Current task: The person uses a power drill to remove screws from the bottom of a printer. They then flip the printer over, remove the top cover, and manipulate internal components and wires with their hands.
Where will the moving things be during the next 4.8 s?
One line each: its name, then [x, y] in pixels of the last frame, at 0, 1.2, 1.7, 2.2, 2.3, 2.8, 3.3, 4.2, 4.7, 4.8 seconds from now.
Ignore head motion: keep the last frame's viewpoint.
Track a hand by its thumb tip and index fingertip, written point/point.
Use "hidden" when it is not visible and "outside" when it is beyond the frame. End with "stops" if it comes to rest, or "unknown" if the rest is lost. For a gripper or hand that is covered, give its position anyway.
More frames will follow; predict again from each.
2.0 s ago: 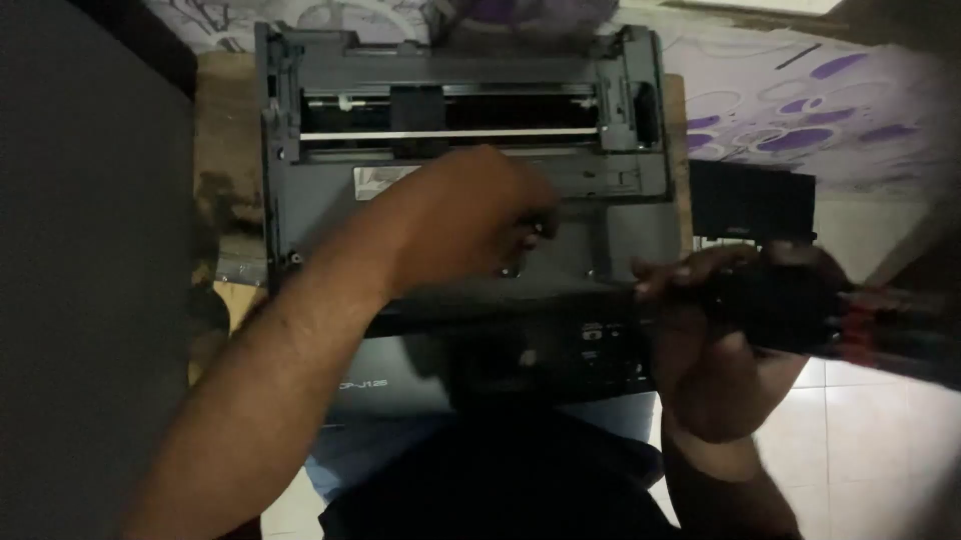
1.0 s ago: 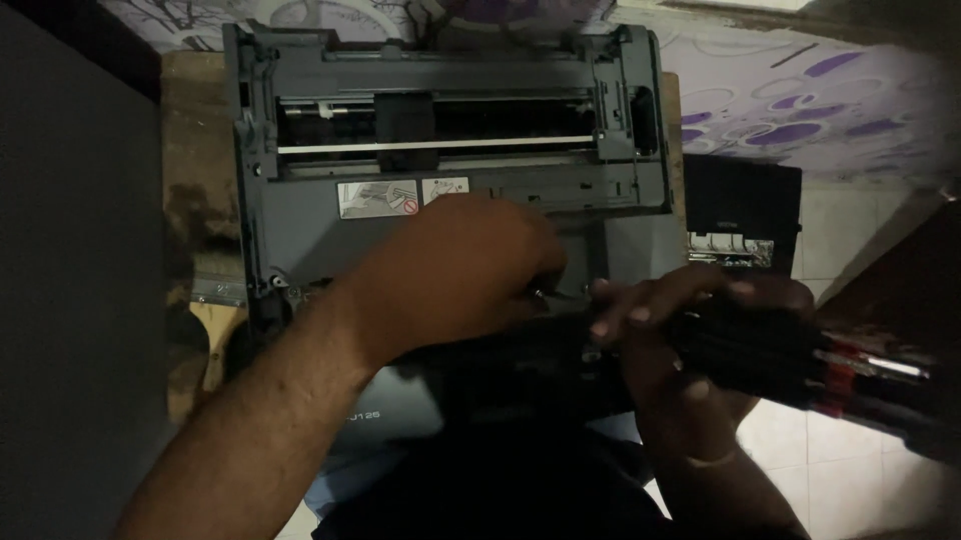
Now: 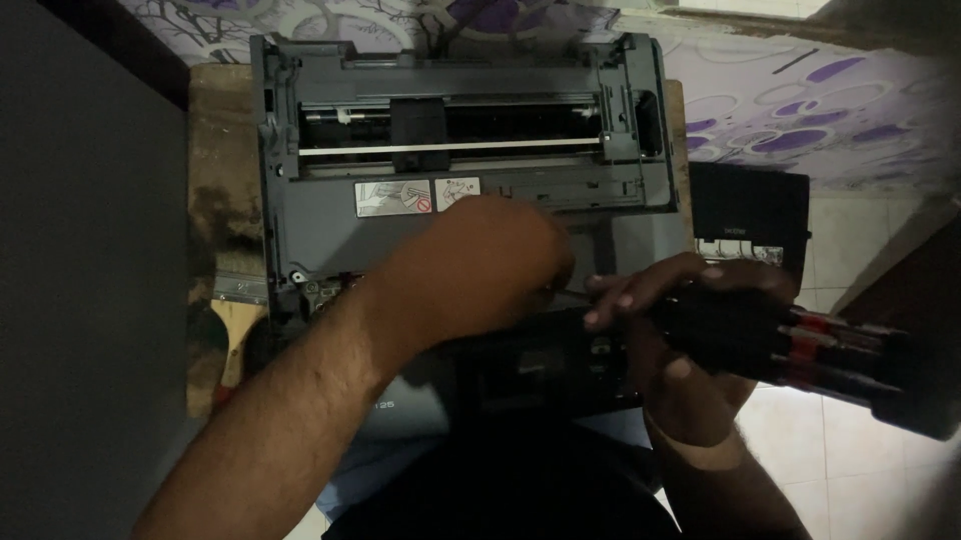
black and red multi-bit screwdriver: [769, 345] [677, 303] [641, 309] [636, 323] [632, 324] [591, 402] [585, 327] [523, 371] [552, 338] [530, 352]
left hand: [538, 288]/[523, 293] [460, 203]/[466, 209] [491, 239]/[497, 198] [515, 361]/[526, 336] [526, 363]/[541, 315] [527, 341]/[518, 349] [512, 342]/[492, 349] [503, 336]/[501, 327] [494, 333]/[515, 280] [503, 335]/[519, 312]
right hand: [666, 360]/[710, 282] [596, 349]/[617, 266] [552, 351]/[572, 275] [531, 366]/[563, 272] [520, 364]/[561, 274] [552, 445]/[530, 373] [606, 374]/[485, 369] [515, 379]/[457, 352] [556, 382]/[473, 320] [529, 402]/[464, 331]

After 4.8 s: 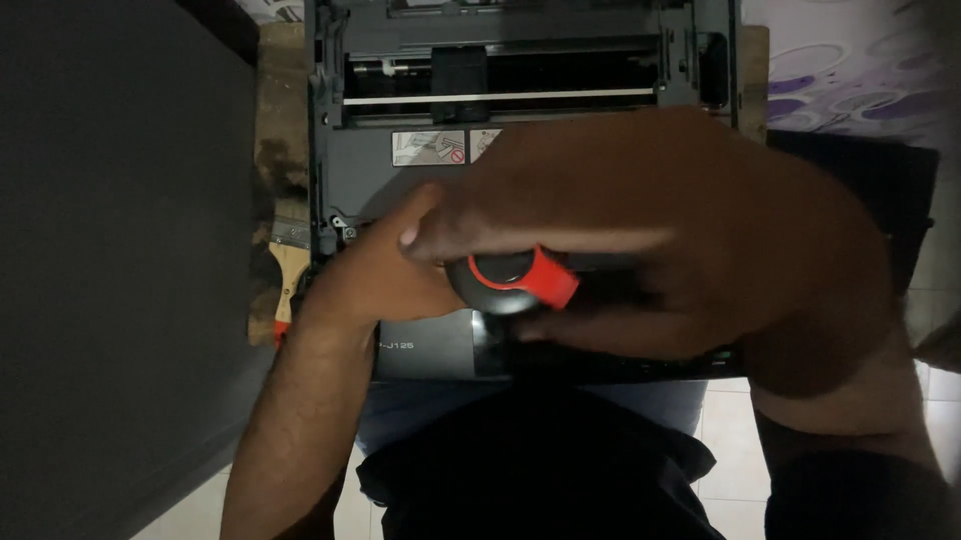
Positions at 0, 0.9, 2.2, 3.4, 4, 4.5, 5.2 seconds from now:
black and red multi-bit screwdriver: [508, 279] [530, 271] [525, 242] [535, 229] [543, 279] [524, 243] [840, 337]
left hand: [516, 285]/[533, 261] [498, 277]/[516, 262] [508, 287]/[522, 254] [486, 262]/[495, 237] [516, 255]/[521, 227] [537, 257]/[541, 228] [579, 187]/[570, 211]
right hand: [507, 332]/[437, 248] [522, 312]/[442, 249] [518, 329]/[431, 208] [531, 308]/[450, 202] [536, 337]/[538, 233] [520, 357]/[488, 254] [759, 315]/[846, 293]

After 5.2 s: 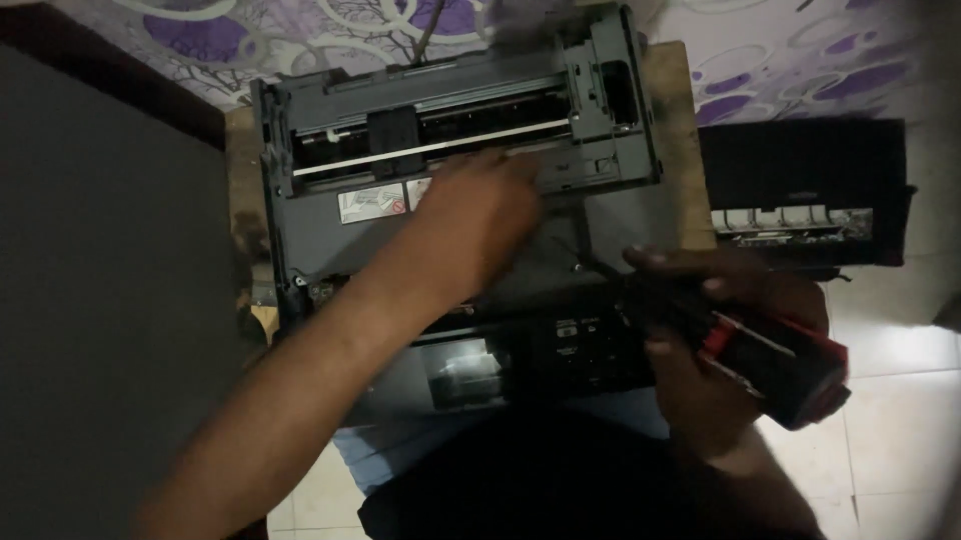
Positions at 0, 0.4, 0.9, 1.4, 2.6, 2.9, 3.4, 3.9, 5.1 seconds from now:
black and red multi-bit screwdriver: [721, 333] [771, 336] [781, 341] [776, 281] [199, 278] [205, 321] [195, 323] [200, 321] [232, 301]
small silver screw: hidden hidden hidden hidden [241, 348] [249, 351] [271, 354] stops
left hand: [510, 217]/[506, 240] [530, 203]/[537, 204] [516, 220]/[526, 221] [331, 306]/[347, 289] [237, 350]/[230, 328] [252, 352]/[243, 341] [284, 343]/[263, 352] [286, 344]/[265, 349] [288, 349]/[262, 330]
right hand: [653, 320]/[718, 291] [742, 342]/[763, 296] [747, 348]/[771, 306] [776, 303]/[825, 203] [175, 354]/[161, 266] [187, 396]/[142, 334] [171, 391]/[88, 245] [178, 397]/[124, 311] [213, 400]/[167, 338]

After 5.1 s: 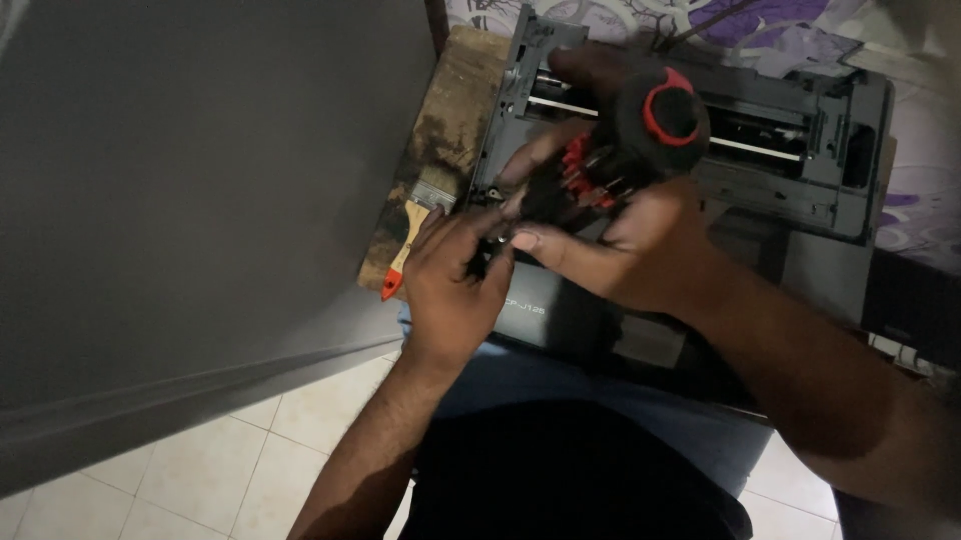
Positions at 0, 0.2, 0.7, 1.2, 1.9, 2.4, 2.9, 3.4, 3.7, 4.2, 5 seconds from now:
black and red multi-bit screwdriver: [613, 154] [613, 135] [614, 134] [573, 125] [517, 113] [497, 121] [470, 131] [423, 138] [387, 193] [415, 210] [423, 197]
left hand: [509, 239]/[509, 210] [510, 238]/[510, 208] [510, 239]/[507, 205] [450, 240]/[485, 204] [449, 239]/[467, 219] [455, 235]/[465, 203] [479, 228]/[470, 236] [474, 228]/[466, 235] [454, 256]/[440, 260] [444, 253]/[413, 263] [452, 237]/[445, 265]
right hand: [520, 237]/[528, 163] [511, 216]/[530, 96] [517, 197]/[533, 93] [485, 196]/[496, 111] [456, 191]/[458, 102] [443, 200]/[452, 160] [440, 217]/[446, 145] [436, 203]/[357, 122] [389, 246]/[415, 175] [473, 227]/[458, 188] [488, 193]/[416, 199]

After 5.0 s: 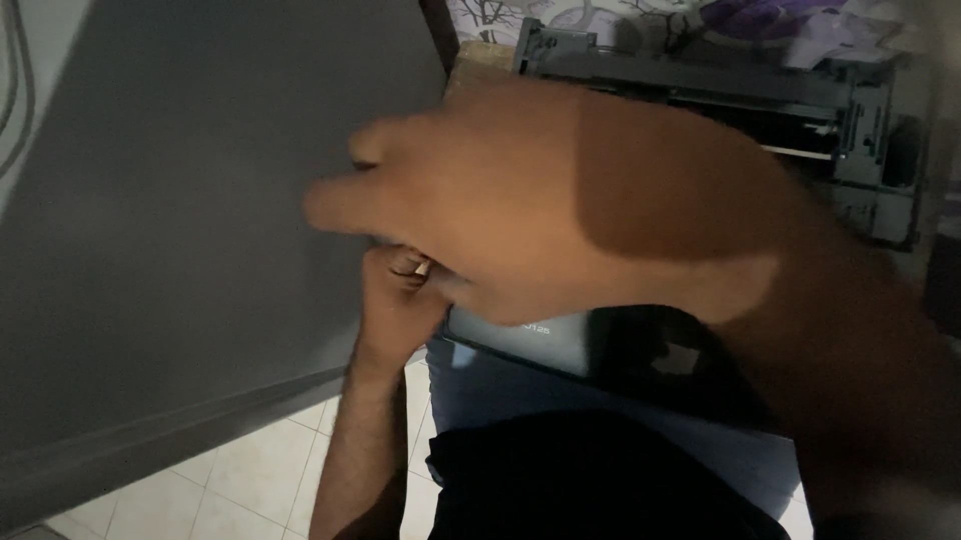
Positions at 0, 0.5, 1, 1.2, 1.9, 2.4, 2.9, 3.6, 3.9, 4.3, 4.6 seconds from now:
black and red multi-bit screwdriver: [403, 242] [406, 235] [410, 237] [404, 234] [417, 233] [405, 234] [405, 235] [403, 210] [354, 203] [384, 210] [407, 220]
left hand: [454, 262]/[446, 292] [447, 257]/[405, 291] [451, 251]/[439, 279] [449, 265]/[458, 270] [452, 272]/[464, 276] [459, 253]/[445, 287] [462, 256]/[420, 298] [478, 259]/[482, 234] [472, 279]/[483, 245] [473, 285]/[483, 260] [473, 284]/[478, 253]
right hand: [466, 234]/[397, 244] [445, 239]/[418, 240] [464, 223]/[438, 241] [431, 266]/[421, 225] [450, 279]/[454, 235] [455, 250]/[408, 240] [468, 237]/[426, 242] [426, 256]/[444, 203] [466, 224]/[357, 202] [414, 262]/[418, 212] [422, 270]/[445, 197]

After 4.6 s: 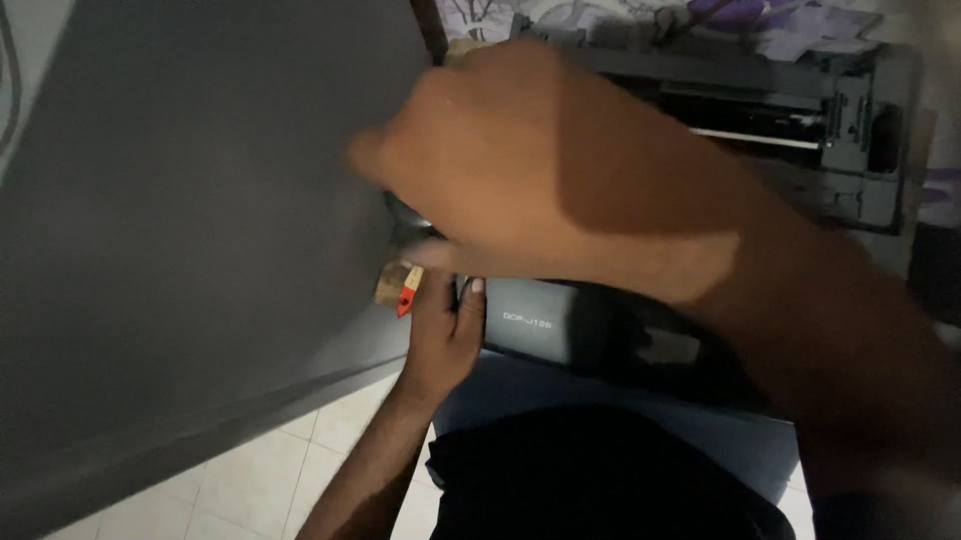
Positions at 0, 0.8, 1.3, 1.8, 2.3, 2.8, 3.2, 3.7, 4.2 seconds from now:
black and red multi-bit screwdriver: [408, 213] [448, 227] [424, 191] [416, 209] [431, 231] [456, 219] [479, 208] [776, 266] [787, 345]
wooden paintbrush with red tip: [413, 276] [413, 276] [413, 276] [413, 276] [413, 276] [413, 276] [413, 276] [417, 232] [417, 226]
left hand: [473, 280]/[476, 250] [473, 275]/[486, 261] [475, 275]/[480, 239] [475, 278]/[483, 251] [472, 276]/[481, 254] [471, 273]/[484, 257] [411, 257]/[418, 219] [422, 260]/[410, 231] [413, 245]/[393, 267]
right hand: [425, 264]/[448, 189] [452, 281]/[415, 210] [421, 227]/[444, 172] [430, 258]/[461, 216] [445, 236]/[437, 213] [496, 224]/[465, 225] [504, 231]/[486, 222] [771, 327]/[818, 232] [777, 366]/[854, 354]

